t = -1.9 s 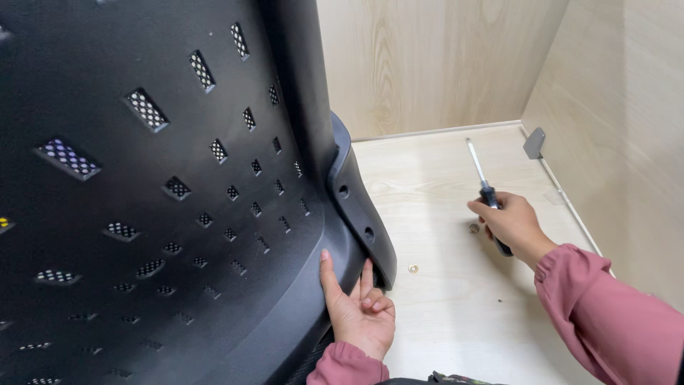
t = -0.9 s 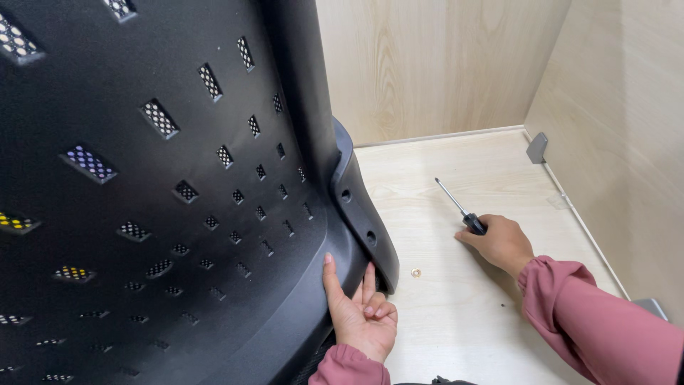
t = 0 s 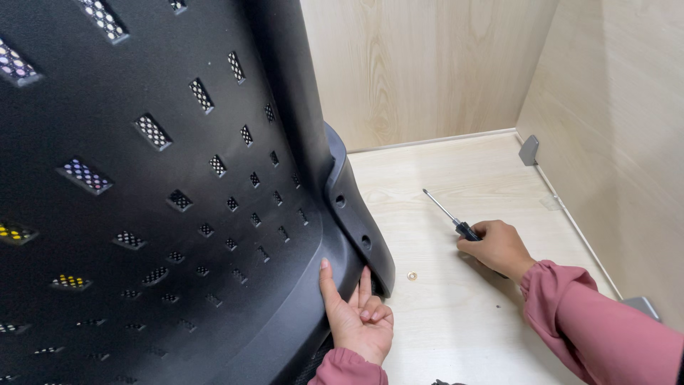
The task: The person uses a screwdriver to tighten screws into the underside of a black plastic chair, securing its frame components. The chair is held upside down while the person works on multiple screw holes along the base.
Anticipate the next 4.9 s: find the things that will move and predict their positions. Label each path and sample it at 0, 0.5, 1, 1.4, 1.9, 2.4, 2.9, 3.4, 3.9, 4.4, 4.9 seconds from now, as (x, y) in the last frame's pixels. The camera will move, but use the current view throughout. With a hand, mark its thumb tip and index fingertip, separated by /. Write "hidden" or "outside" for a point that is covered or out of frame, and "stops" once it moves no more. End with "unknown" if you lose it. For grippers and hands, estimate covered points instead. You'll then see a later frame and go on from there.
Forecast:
black-handled screwdriver: (464, 230) (465, 223) (466, 212) (485, 257) (467, 274) (380, 191) (371, 189) (368, 193) (369, 188) (352, 179) (358, 202)
metal screw: hidden hidden hidden hidden hidden (358, 212) (346, 205) (346, 205) (343, 206) hidden hidden
left hand: (320, 262)/(371, 266) (322, 259)/(372, 264) (321, 259)/(370, 264) (320, 262)/(369, 267) (321, 262)/(371, 267) (323, 261)/(373, 268) (324, 266)/(375, 270) (325, 268)/(377, 271) (327, 270)/(373, 272) (329, 271)/(377, 272) (326, 275)/(374, 274)
right hand: (459, 245)/(464, 246) (452, 234)/(465, 248) (442, 219)/(455, 233) (479, 272)/(486, 278) (463, 294)/(474, 294) (365, 218)/(363, 213) (353, 212)/(353, 207) (354, 212)/(350, 206) (345, 208)/(374, 170) (348, 210)/(328, 154) (348, 213)/(351, 186)

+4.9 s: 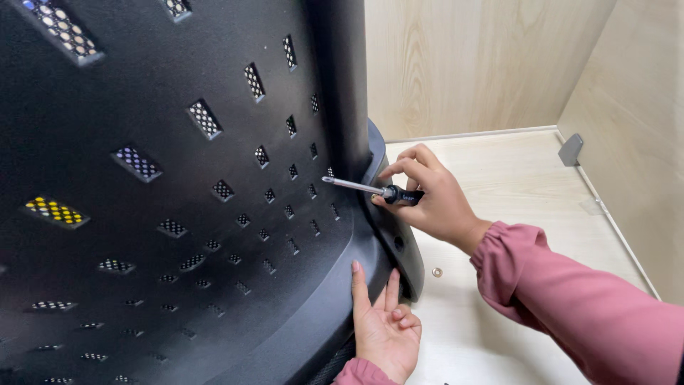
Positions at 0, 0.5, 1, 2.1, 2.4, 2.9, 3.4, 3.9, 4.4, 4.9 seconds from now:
black-handled screwdriver: (390, 194) (380, 202) (382, 199) (446, 204) (455, 230) (451, 210) (465, 194) (452, 185) (428, 202) (414, 215)
metal screw: hidden hidden hidden (412, 219) (423, 234) (416, 223) (428, 200) (414, 197) (405, 218) hidden
black plastic chair: (230, 195) (232, 195) (230, 196) (222, 192) (218, 178) (225, 174) (199, 158) (192, 154) (225, 175) (236, 178)
left hand: (353, 265)/(400, 268) (358, 266)/(399, 271) (356, 267)/(400, 272) (360, 263)/(392, 265) (371, 249)/(399, 259) (376, 230)/(405, 244) (366, 203)/(400, 218) (365, 207)/(401, 221) (366, 223)/(411, 241) (364, 242)/(400, 265)
right hand: (379, 204)/(383, 176) (389, 214)/(382, 190) (381, 214)/(381, 198) (424, 217)/(417, 217) (437, 236)/(425, 237) (434, 222)/(422, 222) (443, 199)/(431, 201) (429, 199)/(417, 200) (413, 223)/(411, 219) (401, 232)/(424, 206)

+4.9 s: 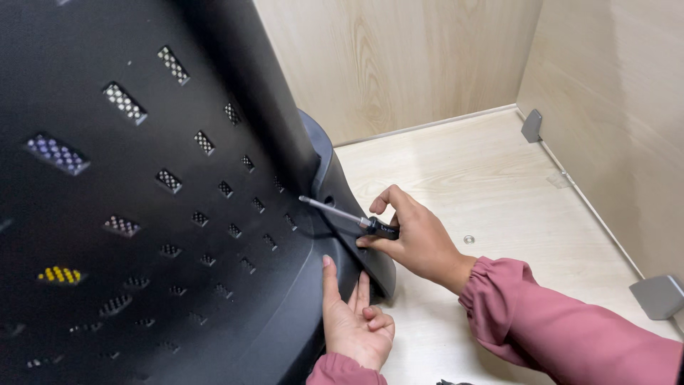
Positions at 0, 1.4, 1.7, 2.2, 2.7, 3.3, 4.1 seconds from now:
black-handled screwdriver: (371, 225) (381, 227) (382, 225) (382, 231) (381, 234) (390, 230) (420, 276)
black plastic chair: (175, 212) (161, 224) (162, 222) (173, 208) (168, 213) (171, 212) (157, 216)
left hand: (323, 259)/(367, 275) (339, 247)/(331, 227) (321, 163)/(310, 130) (327, 174)/(316, 154) (330, 167)/(316, 151) (327, 208)/(307, 163) (318, 214)/(299, 155)
right hand: (359, 244)/(380, 214) (363, 247)/(366, 225) (358, 246)/(361, 240) (367, 256)/(362, 229) (364, 259)/(364, 221) (370, 258)/(377, 232) (427, 289)/(405, 250)

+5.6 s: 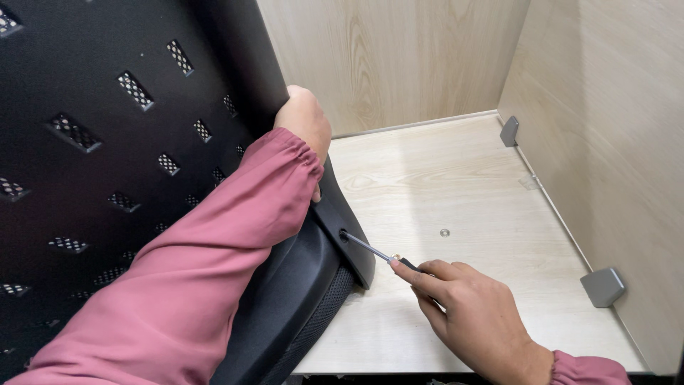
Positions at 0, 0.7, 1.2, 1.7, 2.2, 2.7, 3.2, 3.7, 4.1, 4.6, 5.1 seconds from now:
black-handled screwdriver: (403, 264) (406, 264) (407, 262) (407, 262) (407, 264) (405, 264) (407, 265) (399, 270) (396, 276) (398, 263) (392, 268)
left hand: (306, 176)/(300, 141) (308, 184)/(303, 143) (312, 199)/(302, 145) (312, 200)/(303, 145) (312, 199)/(305, 145) (310, 199)/(303, 146) (312, 196)/(304, 146) (306, 205)/(299, 148) (311, 199)/(307, 149) (311, 203)/(302, 145) (305, 198)/(301, 143)
right hand: (420, 294)/(391, 259) (418, 291)/(397, 263) (420, 287)/(400, 261) (421, 290)/(398, 262) (425, 293)/(399, 263) (424, 292)/(396, 263) (426, 292)/(397, 262) (408, 262)/(396, 258) (408, 297)/(403, 268) (421, 279)/(415, 269) (417, 262)/(399, 280)

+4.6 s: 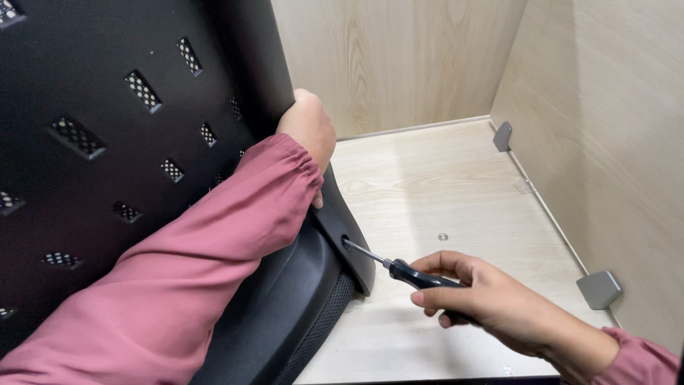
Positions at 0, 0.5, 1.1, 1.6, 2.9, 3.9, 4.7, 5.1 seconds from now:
black-handled screwdriver: (400, 271) (394, 276) (395, 278) (404, 275) (375, 234) (426, 263) (403, 277) (399, 278)
black plastic chair: (154, 200) (147, 206) (153, 214) (149, 208) (155, 216) (165, 204) (180, 209) (180, 209)
left hand: (310, 211)/(300, 151) (304, 205)/(299, 148) (308, 205)/(301, 155) (306, 160)/(300, 145) (310, 153)/(299, 150) (318, 161)/(320, 129) (343, 269)/(308, 223) (344, 267)/(307, 222)
right hand: (423, 287)/(417, 276) (419, 270)/(401, 289) (406, 285)/(396, 270) (404, 281)/(404, 277) (351, 251)/(350, 245) (419, 278)/(424, 280) (410, 297)/(396, 253) (403, 298)/(390, 255)

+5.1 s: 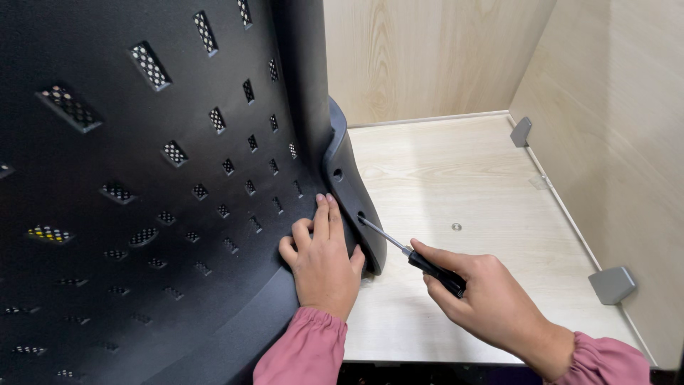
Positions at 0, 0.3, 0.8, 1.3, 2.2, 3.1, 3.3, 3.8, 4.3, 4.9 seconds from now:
black-handled screwdriver: (418, 259) (416, 259) (417, 255) (418, 258) (415, 261) (420, 253) (419, 243) (423, 240) (428, 228) (419, 231)
left hand: (359, 247)/(327, 200) (357, 250)/(325, 202) (354, 255)/(323, 203) (361, 244)/(322, 194) (365, 242)/(325, 193) (362, 245)/(329, 193) (306, 301)/(304, 279) outside outside (325, 273)/(301, 241)
right hand: (422, 277)/(409, 237) (424, 278)/(406, 234) (428, 278)/(406, 236) (428, 282)/(407, 237) (426, 266)/(411, 249) (432, 248)/(430, 264) (434, 263)/(421, 248) (434, 253)/(430, 245) (431, 243)/(435, 231) (427, 245)/(419, 213)

